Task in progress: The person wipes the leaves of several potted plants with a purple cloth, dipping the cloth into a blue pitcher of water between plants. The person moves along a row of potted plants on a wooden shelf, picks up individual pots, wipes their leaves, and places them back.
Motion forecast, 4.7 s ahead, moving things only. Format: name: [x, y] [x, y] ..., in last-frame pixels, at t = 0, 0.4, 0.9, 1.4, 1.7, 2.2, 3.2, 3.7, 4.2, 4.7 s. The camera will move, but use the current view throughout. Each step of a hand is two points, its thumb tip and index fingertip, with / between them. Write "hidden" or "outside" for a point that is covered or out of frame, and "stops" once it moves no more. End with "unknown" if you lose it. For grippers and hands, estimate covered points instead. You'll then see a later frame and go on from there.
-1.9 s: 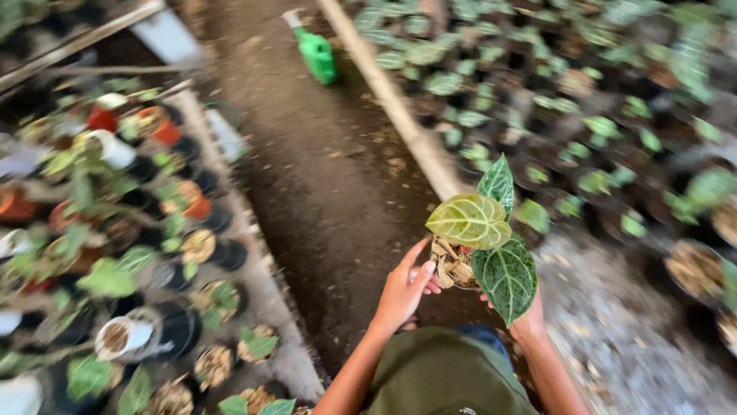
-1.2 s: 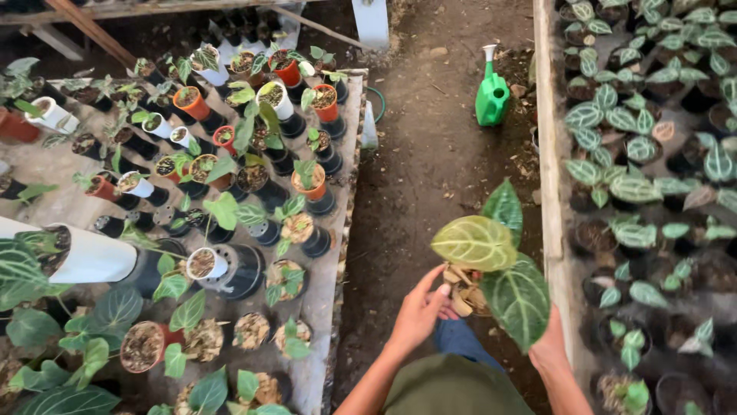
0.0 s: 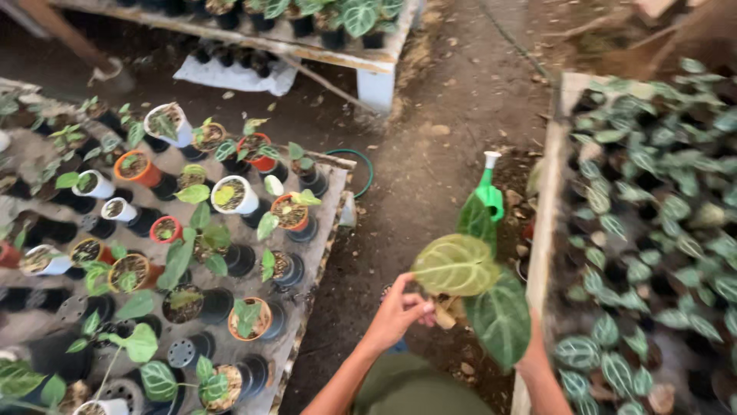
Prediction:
potted plant with one yellowish and two dark green leaves: [463, 288] [439, 185] [431, 89] [406, 18] [378, 8] outside outside outside outside outside
left hand: [428, 302]/[424, 277] [413, 196]/[410, 179] [408, 99]/[401, 87] [393, 27]/[382, 22] [362, 4]/[353, 1] outside outside outside outside outside
right hand: [507, 305]/[499, 289] [480, 201]/[476, 191] [464, 87]/[460, 81] [437, 26]/[431, 29] [404, 7]/[400, 9] outside outside outside outside outside

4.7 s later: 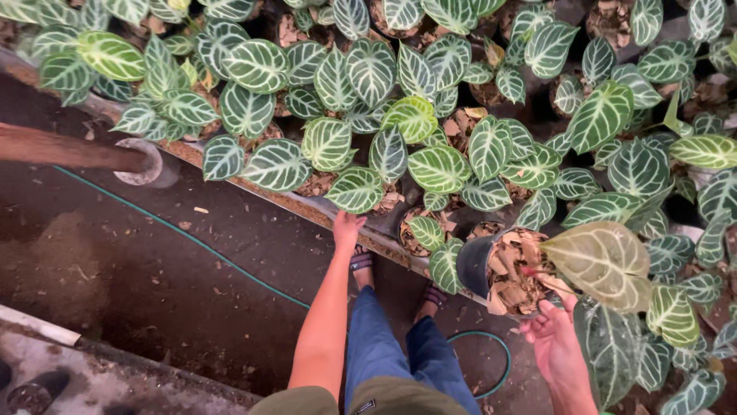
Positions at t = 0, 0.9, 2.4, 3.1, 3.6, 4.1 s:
potted plant with one yellowish and two dark green leaves: [537, 270] [497, 268] [354, 223] stops
potted plant with green, dark and lime veined leaves: [381, 179] [393, 169] [397, 163] stops
left hand: [355, 204]/[353, 197] [364, 193]/[366, 184] [322, 237]/[324, 233] [309, 212]/[310, 211] [303, 196]/[296, 189] [299, 201]/[295, 191]
right hand: [548, 306]/[548, 285] [511, 307]/[503, 307] [381, 228]/[377, 222] [372, 245]/[367, 241] [378, 290]/[374, 285] [380, 290]/[374, 283]

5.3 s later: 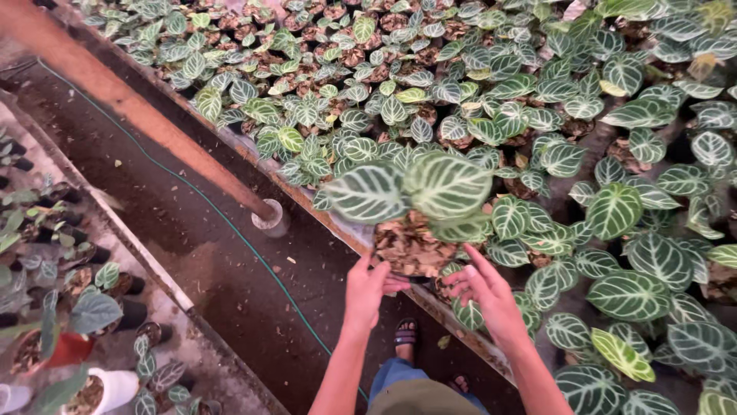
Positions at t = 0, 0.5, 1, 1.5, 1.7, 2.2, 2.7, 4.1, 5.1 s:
black-potted plant with broad white-veined leaves: [412, 225] [490, 267] [542, 276] [612, 246] [615, 232] [571, 230] [568, 219] [682, 254] outside
left hand: [387, 262]/[386, 243] [454, 311]/[447, 280] [487, 322]/[488, 295] [531, 270]/[522, 273] [543, 289]/[515, 266] [522, 316]/[483, 271] [508, 290]/[478, 249] [589, 227]/[569, 234] outside
right hand: [470, 270]/[466, 245] [552, 340]/[559, 294] [556, 368]/[617, 292] [609, 344]/[682, 266] [616, 339]/[650, 265] [574, 321]/[582, 263] [565, 309]/[584, 259] [637, 348]/[720, 308] outside

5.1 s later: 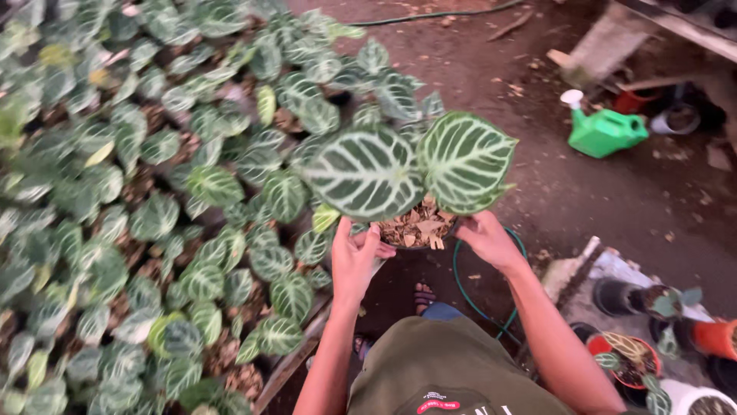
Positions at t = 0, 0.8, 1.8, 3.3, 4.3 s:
black-potted plant with broad white-veined leaves: [412, 203] [551, 151] [718, 60] outside outside
left hand: [375, 225]/[369, 215] [514, 149]/[510, 142] [693, 31]/[697, 31] outside outside
right hand: [455, 230]/[447, 201] [595, 178]/[584, 175] [732, 104]/[733, 96] outside outside

